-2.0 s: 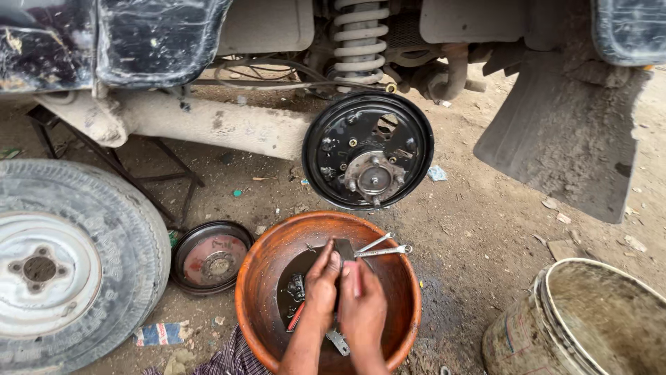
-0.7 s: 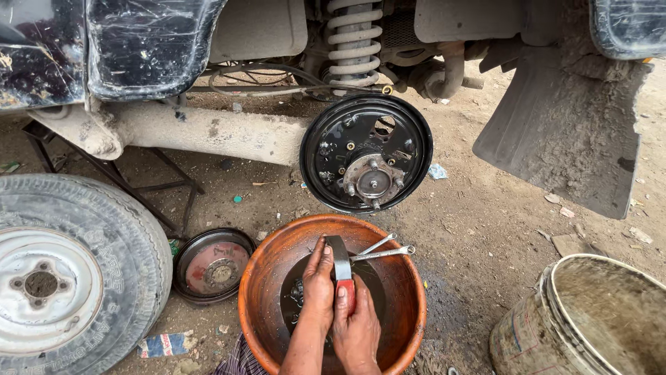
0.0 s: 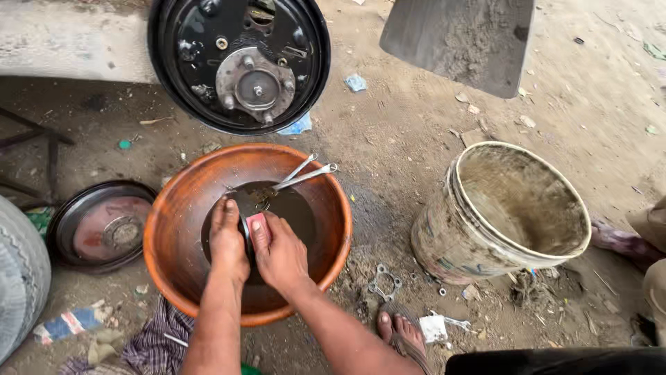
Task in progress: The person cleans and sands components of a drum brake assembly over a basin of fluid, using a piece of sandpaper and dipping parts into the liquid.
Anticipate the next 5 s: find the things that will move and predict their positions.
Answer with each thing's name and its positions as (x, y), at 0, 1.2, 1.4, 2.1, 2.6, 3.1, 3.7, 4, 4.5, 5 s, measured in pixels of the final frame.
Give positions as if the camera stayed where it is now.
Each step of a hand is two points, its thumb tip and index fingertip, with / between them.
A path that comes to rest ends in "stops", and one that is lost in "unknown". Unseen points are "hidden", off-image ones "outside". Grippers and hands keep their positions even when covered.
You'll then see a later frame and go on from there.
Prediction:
curved brake shoe: (245, 231) (298, 231) (296, 208) (290, 200) (284, 206) (279, 206) (296, 223) (281, 210) stops
folded red sandpaper: (257, 226) (308, 190) (305, 208) (295, 210) (291, 233) (288, 222) (294, 184) (289, 229) (291, 215) (287, 201)
left hand: (243, 212)/(249, 203) (297, 205)/(292, 185) (291, 204)/(289, 186) (286, 201)/(285, 185) (278, 200)/(278, 183) (278, 206)/(274, 188) (293, 210)/(292, 192) (276, 202)/(274, 189) (263, 201)/(260, 186) (255, 200)/(261, 190)
right hand: (265, 230)/(269, 221) (308, 183)/(312, 185) (303, 213)/(312, 200) (293, 206)/(302, 188) (289, 229)/(296, 199) (287, 221)/(293, 198) (294, 181)/(295, 171) (289, 224)/(293, 201) (287, 219)/(290, 199) (289, 206)/(288, 194)

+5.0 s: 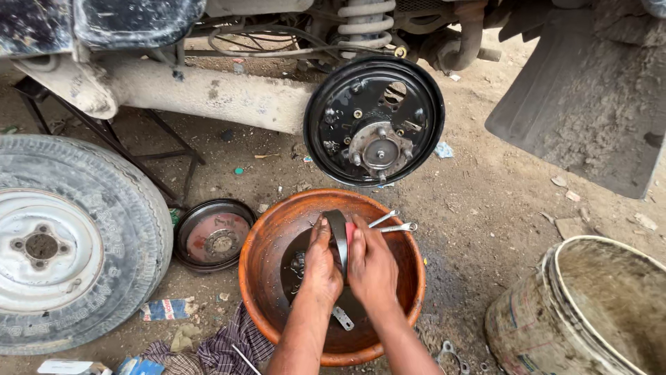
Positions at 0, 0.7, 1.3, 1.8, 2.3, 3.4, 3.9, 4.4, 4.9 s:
curved brake shoe: (339, 239) (329, 234) (346, 247) (356, 260) (336, 249) (323, 256) (302, 256) (336, 273) (327, 252)
folded red sandpaper: (351, 233) (337, 243) (347, 228) (354, 233) (345, 264) (335, 261) (328, 306) stops
left hand: (323, 225)/(329, 218) (328, 231)/(311, 217) (347, 238)/(335, 221) (358, 254)/(336, 232) (346, 242)/(335, 224) (320, 242)/(300, 230) (297, 247)/(303, 239) (339, 262)/(341, 248) (315, 243)/(316, 224)
right hand: (356, 239)/(356, 227) (342, 236)/(341, 224) (356, 224)/(354, 220) (358, 227)/(356, 231) (351, 241)/(350, 236) (340, 246)/(340, 238) (362, 275)/(364, 280) (345, 222)/(334, 238) (365, 276)/(373, 288)

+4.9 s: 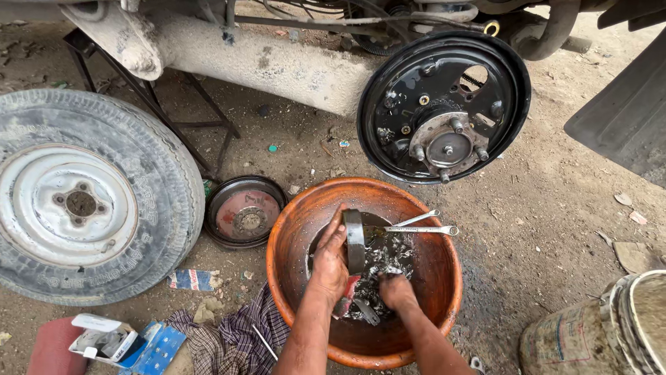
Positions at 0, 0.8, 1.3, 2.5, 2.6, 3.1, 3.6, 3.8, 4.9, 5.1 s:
curved brake shoe: (354, 242) (349, 230) (344, 236) (381, 236) (386, 259) (371, 255) (371, 239) (381, 242) (395, 263) (376, 238)
folded red sandpaper: (349, 292) (349, 292) (385, 253) (396, 225) (395, 203) (376, 211) (384, 230) (394, 218) (396, 217) (384, 250)
left hand: (343, 230)/(344, 210) (346, 217)/(341, 199) (320, 209)/(337, 211) (375, 221)/(384, 224) (389, 232)/(393, 233) (366, 218)/(376, 224) (366, 219)/(376, 223) (379, 226)/(386, 232) (399, 246)/(405, 255) (375, 236)/(387, 240)
right hand: (384, 268)/(391, 281) (355, 270)/(371, 286) (383, 258)/(394, 241) (400, 223)/(403, 209) (404, 199)/(401, 195) (385, 208)/(382, 202) (390, 222)/(390, 214) (398, 220)/(400, 213) (405, 212)/(401, 212) (391, 244)/(393, 229)

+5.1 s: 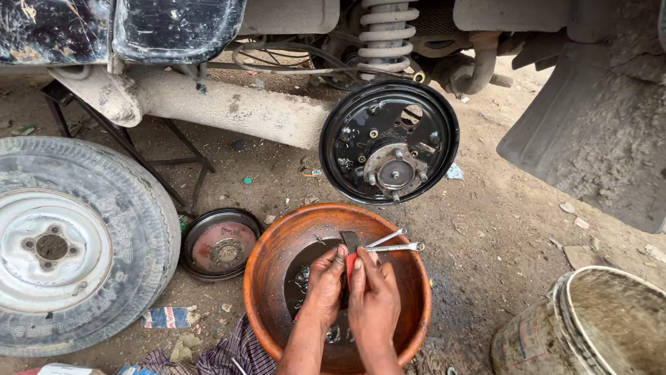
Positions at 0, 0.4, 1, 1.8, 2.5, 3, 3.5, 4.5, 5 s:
curved brake shoe: (349, 254) (342, 247) (339, 253) (327, 253) (335, 254) (333, 262) (349, 275) (307, 254) (320, 258)
folded red sandpaper: (353, 265) (348, 267) (349, 271) (341, 268) (343, 235) (336, 236) (346, 242) (358, 269) (367, 272)
left hand: (347, 253)/(359, 255) (336, 243)/(350, 250) (327, 240)/(350, 246) (306, 240)/(327, 239) (313, 236)/(334, 238) (309, 237)/(332, 236) (326, 232)/(344, 237) (264, 244)/(294, 237) (284, 248)/(304, 245)
right hand: (360, 258)/(362, 244) (352, 258)/(356, 243) (353, 267)/(354, 252) (342, 267)/(343, 252) (346, 245)/(347, 236) (339, 239)/(339, 230) (349, 245)/(350, 233) (353, 261)/(354, 261) (367, 260)/(367, 273)

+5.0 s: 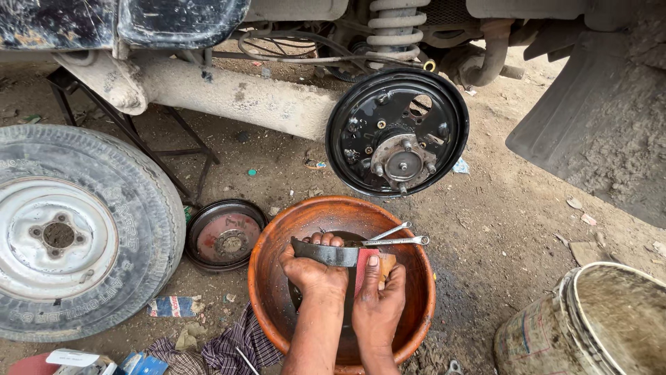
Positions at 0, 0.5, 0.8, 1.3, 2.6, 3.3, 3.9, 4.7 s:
curved brake shoe: (326, 253) (327, 249) (322, 250) (331, 253) (314, 245) (326, 259) (305, 280) (330, 257)
folded red sandpaper: (373, 269) (374, 260) (368, 265) (380, 236) (376, 276) (371, 267) (317, 321) (317, 321)
left hand: (291, 243)/(311, 240) (291, 240)/(308, 239) (288, 243)/(307, 238) (294, 243)/(311, 242) (275, 236)/(291, 232) (291, 244)/(308, 243) (281, 246)/(308, 249) (313, 234)/(337, 238)
right hand: (373, 256)/(373, 270) (372, 244)/(377, 255) (365, 248)/(373, 256) (370, 236)/(381, 245) (370, 269)/(367, 276) (366, 255)/(377, 260) (377, 269)/(385, 282) (387, 225)/(379, 241)

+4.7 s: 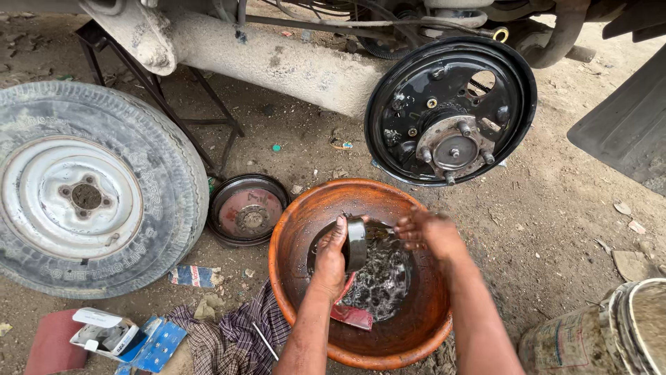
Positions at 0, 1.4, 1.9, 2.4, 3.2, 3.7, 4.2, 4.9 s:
curved brake shoe: (355, 245) (335, 273) (345, 259) (341, 250) (383, 232) (391, 227) (394, 231) (397, 224)
folded red sandpaper: (352, 316) (352, 316) (352, 316) (390, 324) (460, 323) (515, 337) (510, 322) (544, 350)
left hand: (339, 220)/(362, 225) (313, 244)/(336, 248) (350, 240)/(346, 231) (330, 226)/(336, 218) (371, 218)/(386, 213) (381, 213)/(398, 209) (374, 212)/(392, 207) (371, 203)/(388, 196)
right hand: (416, 216)/(405, 232) (384, 248)/(373, 257) (371, 273)/(372, 269) (368, 311)/(377, 303) (380, 252)/(387, 243) (394, 245)/(402, 247) (395, 232)/(405, 236) (395, 233)/(408, 237)

